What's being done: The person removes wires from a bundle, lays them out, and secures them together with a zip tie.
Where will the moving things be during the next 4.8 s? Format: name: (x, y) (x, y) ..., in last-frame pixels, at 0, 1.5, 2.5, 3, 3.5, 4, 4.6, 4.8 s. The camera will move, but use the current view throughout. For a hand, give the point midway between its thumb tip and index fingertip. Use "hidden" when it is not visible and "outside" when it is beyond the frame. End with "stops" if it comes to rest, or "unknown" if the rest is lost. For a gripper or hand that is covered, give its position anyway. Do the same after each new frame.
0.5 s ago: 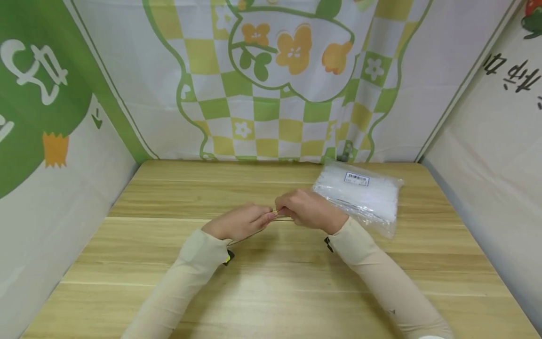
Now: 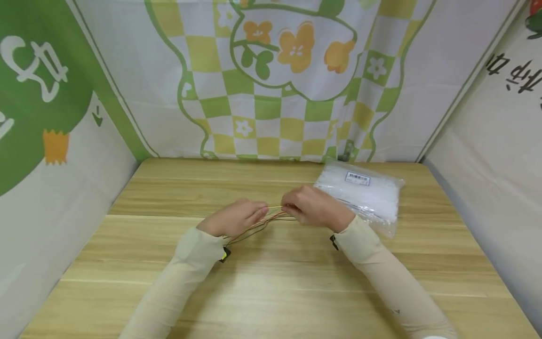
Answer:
yellow wire: (274, 207) (278, 204) (274, 202) (278, 206) (276, 206) (268, 208) (270, 217) (270, 218)
left hand: (256, 214) (229, 220) (219, 208) (243, 208) (227, 220) (216, 212) (222, 224) (224, 227)
right hand: (279, 209) (320, 195) (320, 202) (305, 207) (315, 201) (313, 210) (309, 212) (307, 212)

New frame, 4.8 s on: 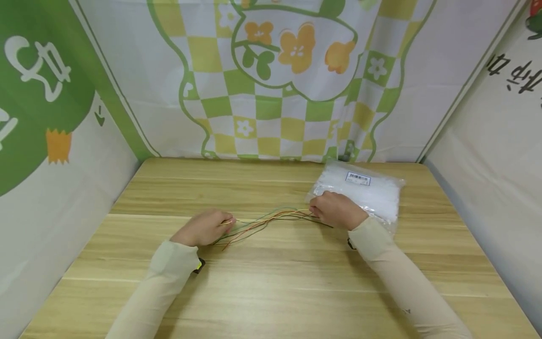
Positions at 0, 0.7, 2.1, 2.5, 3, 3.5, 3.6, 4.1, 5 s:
yellow wire: hidden hidden hidden hidden (271, 217) (278, 212) (279, 210) (279, 210) (273, 209)
left hand: (225, 226) (215, 222) (257, 221) (264, 223) (263, 222) (250, 223) (248, 223) (233, 222) (217, 220)
right hand: (307, 212) (313, 206) (272, 219) (267, 220) (270, 218) (295, 205) (298, 203) (313, 198) (318, 199)

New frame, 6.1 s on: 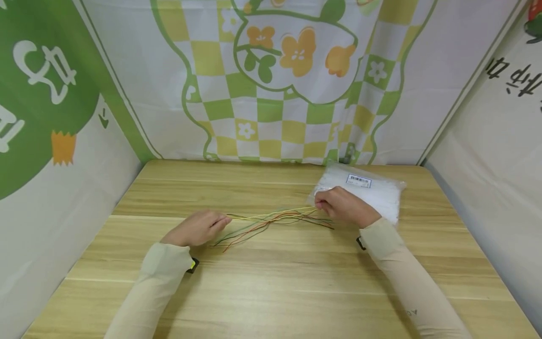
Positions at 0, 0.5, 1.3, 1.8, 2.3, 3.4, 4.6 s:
left hand: (217, 224) (219, 228) (214, 231) (225, 232) (245, 232) (272, 228) (259, 227)
right hand: (312, 206) (307, 212) (311, 210) (300, 216) (288, 222) (279, 222) (293, 211)

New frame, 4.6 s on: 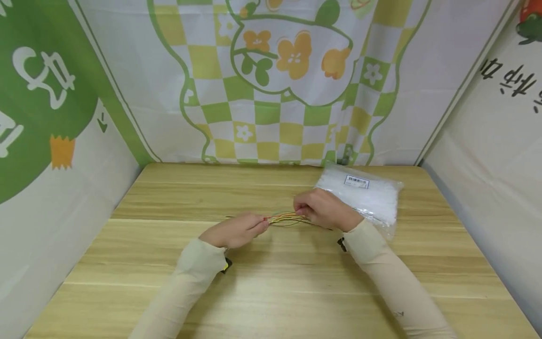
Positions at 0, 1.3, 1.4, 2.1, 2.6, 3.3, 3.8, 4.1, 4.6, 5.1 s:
orange wire: (282, 214) (270, 214) (270, 214) (269, 214) (269, 215) (267, 221) (268, 222) hidden hidden hidden
left hand: (258, 228) (219, 225) (217, 225) (215, 225) (214, 226) (211, 232) (211, 236) (212, 232) (222, 230) (242, 230)
right hand: (291, 212) (307, 206) (309, 205) (306, 209) (307, 208) (304, 212) (304, 216) (306, 215) (300, 216) (280, 221)

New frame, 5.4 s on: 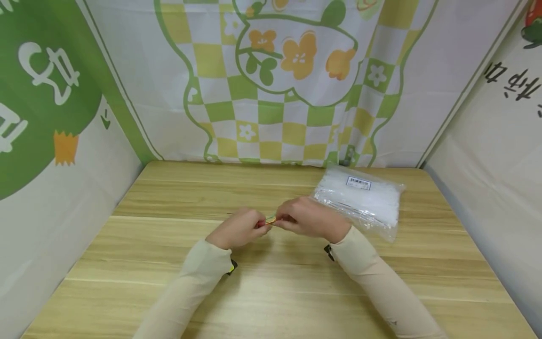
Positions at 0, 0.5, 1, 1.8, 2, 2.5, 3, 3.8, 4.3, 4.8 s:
left hand: (257, 228) (265, 228) (266, 229) (266, 229) (267, 227) (263, 225) (255, 224) (233, 220) (223, 223) (221, 224)
right hand: (271, 224) (265, 225) (280, 219) (274, 222) (270, 221) (280, 217) (280, 218) (298, 213) (306, 215) (312, 211)

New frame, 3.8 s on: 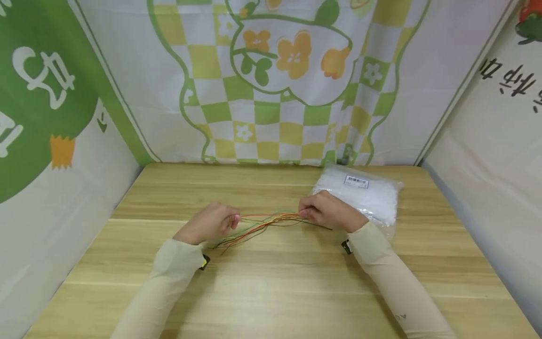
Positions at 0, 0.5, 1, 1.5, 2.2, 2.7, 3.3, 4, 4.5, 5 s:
left hand: (231, 221) (221, 224) stops
right hand: (295, 213) (303, 215) (310, 211) (310, 211) (306, 216) (309, 214) (325, 206) (333, 203) (329, 201) (333, 203)

